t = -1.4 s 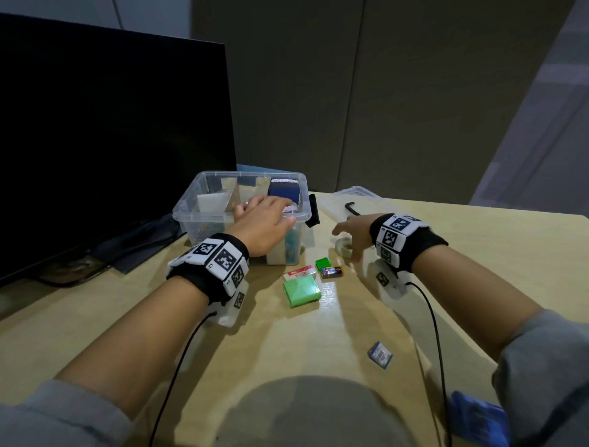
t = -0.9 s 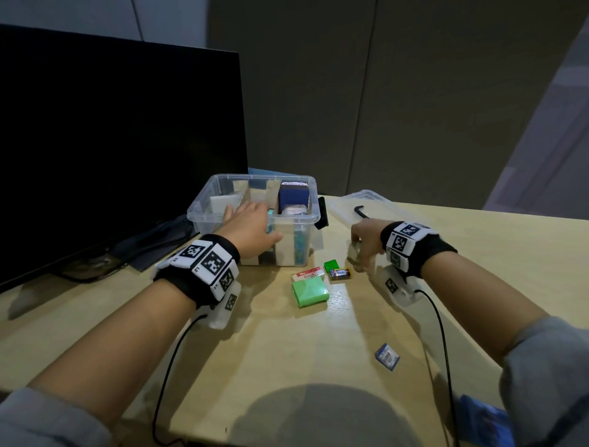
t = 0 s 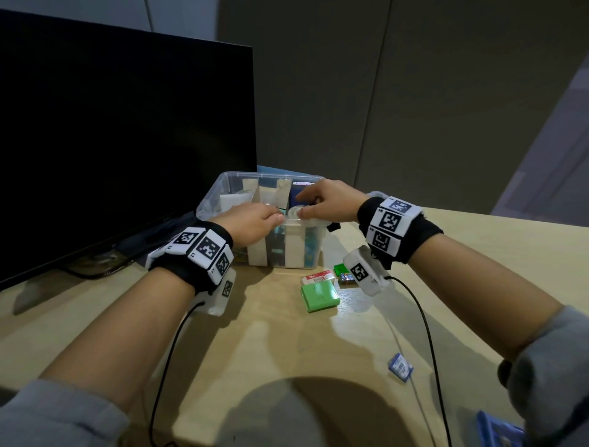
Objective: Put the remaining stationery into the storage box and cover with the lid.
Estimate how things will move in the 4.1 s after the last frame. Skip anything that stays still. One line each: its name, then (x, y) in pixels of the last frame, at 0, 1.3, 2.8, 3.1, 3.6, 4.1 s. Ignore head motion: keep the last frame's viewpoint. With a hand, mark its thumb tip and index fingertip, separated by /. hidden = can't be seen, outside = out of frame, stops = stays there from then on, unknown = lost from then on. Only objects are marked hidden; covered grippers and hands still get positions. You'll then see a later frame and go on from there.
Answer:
small red and white box: (318, 277) (318, 277) (328, 285) (341, 250) (307, 180) (301, 201)
left hand: (285, 214)/(284, 217) (284, 214)/(279, 218) (317, 281)/(316, 271) (336, 250)/(334, 245) (302, 182)/(299, 176) (284, 196)/(287, 183)
right hand: (298, 208)/(294, 198) (353, 289)/(337, 262) (364, 249)/(357, 242) (351, 244)/(349, 250) (315, 177)/(318, 183) (316, 196)/(319, 197)

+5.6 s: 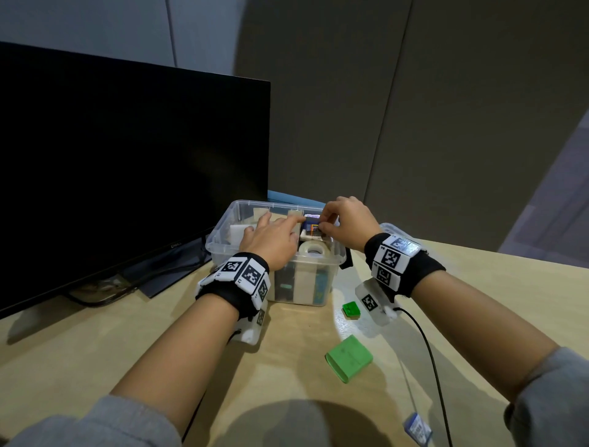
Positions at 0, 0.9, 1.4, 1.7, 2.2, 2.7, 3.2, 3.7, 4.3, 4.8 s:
light green box: (349, 359) (349, 359) (349, 359) (349, 359) (349, 359) (349, 359) (349, 359) (355, 366) (293, 232) (281, 218)
small green square piece: (351, 310) (351, 310) (351, 310) (351, 310) (351, 310) (351, 310) (351, 310) (358, 317) (356, 239) (337, 232)
left hand: (295, 229)/(303, 214) (306, 232)/(311, 225) (300, 235)/(316, 210) (302, 234)/(315, 219) (296, 238)/(306, 207) (298, 231)/(306, 204) (354, 286)/(361, 279) (341, 384)/(374, 352) (315, 251)/(290, 219) (277, 213)/(255, 198)
right hand: (319, 222)/(321, 222) (321, 238)/(321, 232) (323, 239)/(322, 233) (322, 233)/(321, 227) (330, 224)/(325, 208) (329, 232)/(321, 214) (370, 302)/(361, 281) (364, 331)/(352, 314) (343, 236)/(330, 244) (279, 214)/(287, 217)

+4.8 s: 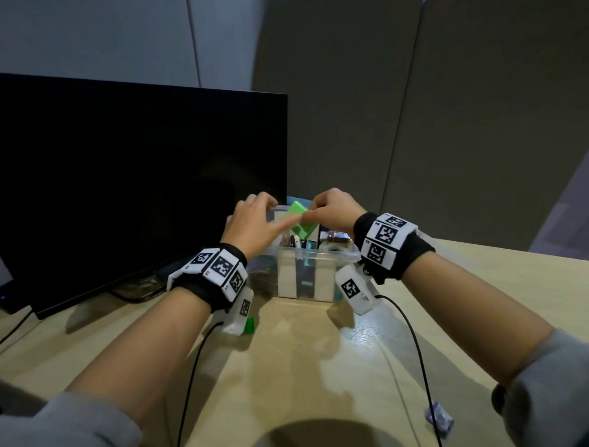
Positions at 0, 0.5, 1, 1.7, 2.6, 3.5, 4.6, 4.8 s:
light green box: (301, 219) (300, 224) (297, 230) hidden (304, 264) stops
small green square piece: (355, 230) (337, 225) (321, 220) hidden hidden hidden hidden hidden
small green square piece: (248, 325) (248, 325) (248, 325) (248, 325) (268, 302) (307, 241) hidden hidden
left hand: (297, 214)/(277, 201) (291, 212)/(289, 209) (294, 237)/(290, 214) (235, 243)/(228, 252) (269, 315)/(270, 299) (302, 245)/(303, 238) (315, 234)/(316, 227) (350, 259)/(355, 255)
right hand: (299, 215)/(306, 218) (293, 229)/(296, 213) (298, 239)/(295, 224) (304, 245)/(302, 245) (307, 222)/(300, 220) (310, 243)/(307, 238) (343, 239)/(337, 239) (379, 272)/(373, 260)

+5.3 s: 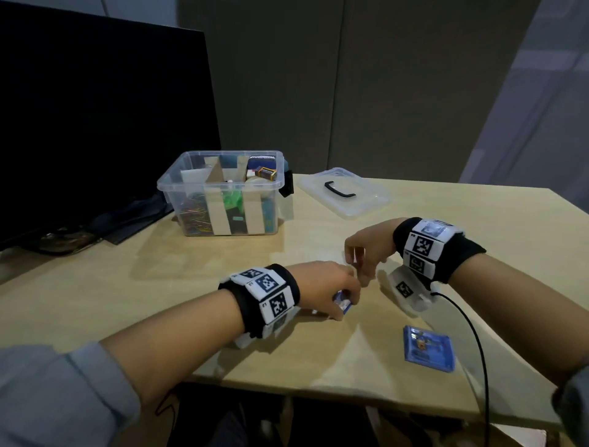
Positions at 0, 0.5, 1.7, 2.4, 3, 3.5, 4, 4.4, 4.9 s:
small blue memory card: (342, 301) hidden (345, 214) (224, 171) hidden hidden hidden hidden hidden
translucent blue plastic case: (429, 348) (429, 348) (367, 264) (190, 134) (197, 141) (207, 154) (201, 164) stops
left hand: (342, 316)/(354, 300) (345, 245)/(328, 221) (368, 279)/(370, 244) (200, 156)/(184, 128) (211, 166)/(203, 134) (197, 162)/(186, 146) (193, 164)/(187, 156) (193, 166)/(198, 161) (194, 167)/(198, 163)
right hand: (362, 288)/(351, 264) (325, 239)/(324, 243) (352, 216)/(336, 212) (225, 168)/(225, 166) (223, 141)/(225, 133) (225, 160)/(233, 156) (233, 164)/(233, 172) (236, 168)/(226, 169) (234, 175)/(225, 176)

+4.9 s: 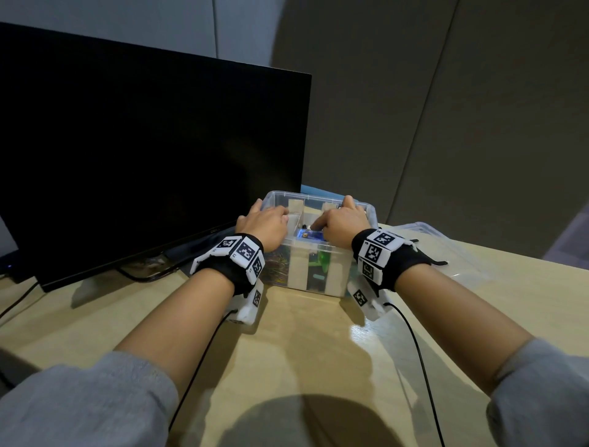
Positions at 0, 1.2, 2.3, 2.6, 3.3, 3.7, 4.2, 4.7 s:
translucent blue plastic case: (311, 236) (397, 268) (397, 268) (397, 268) (397, 268) (397, 268) hidden hidden
clear lid with black handle: (433, 252) (425, 250) (425, 218) (417, 203) (386, 206) (363, 217) (373, 225) (372, 226)
clear plastic storage box: (311, 246) (311, 246) (334, 249) (348, 252) (368, 259) stops
left hand: (283, 214)/(285, 207) (279, 213)/(281, 207) (306, 217)/(302, 200) (320, 220)/(318, 204) (328, 199)/(318, 191) (296, 192)/(297, 198) (316, 219)/(312, 210) (319, 208)/(316, 209)
right hand: (321, 226)/(309, 224) (416, 261)/(423, 254) (428, 249)/(441, 248) (427, 236)/(437, 236) (407, 241)/(416, 237) (400, 255)/(401, 245) (410, 212)/(424, 205) (433, 232)/(433, 235)

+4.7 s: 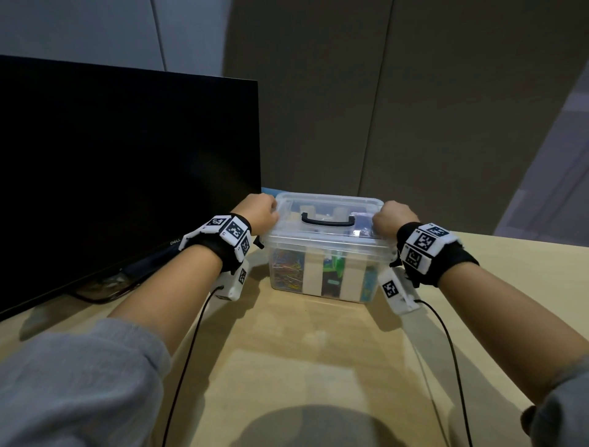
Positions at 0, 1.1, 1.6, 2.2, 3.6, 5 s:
clear lid with black handle: (328, 220) (331, 224) (330, 226) (329, 226) (326, 215) (316, 216)
left hand: (275, 208)/(273, 210) (276, 209)/(278, 206) (275, 210)/(277, 212) (283, 213)/(281, 230) (403, 254)/(380, 236) (388, 253)/(361, 227)
right hand: (381, 220)/(383, 223) (385, 224)/(382, 232) (385, 225)/(380, 234) (378, 215)/(373, 236) (380, 218)/(397, 230) (384, 223)/(390, 227)

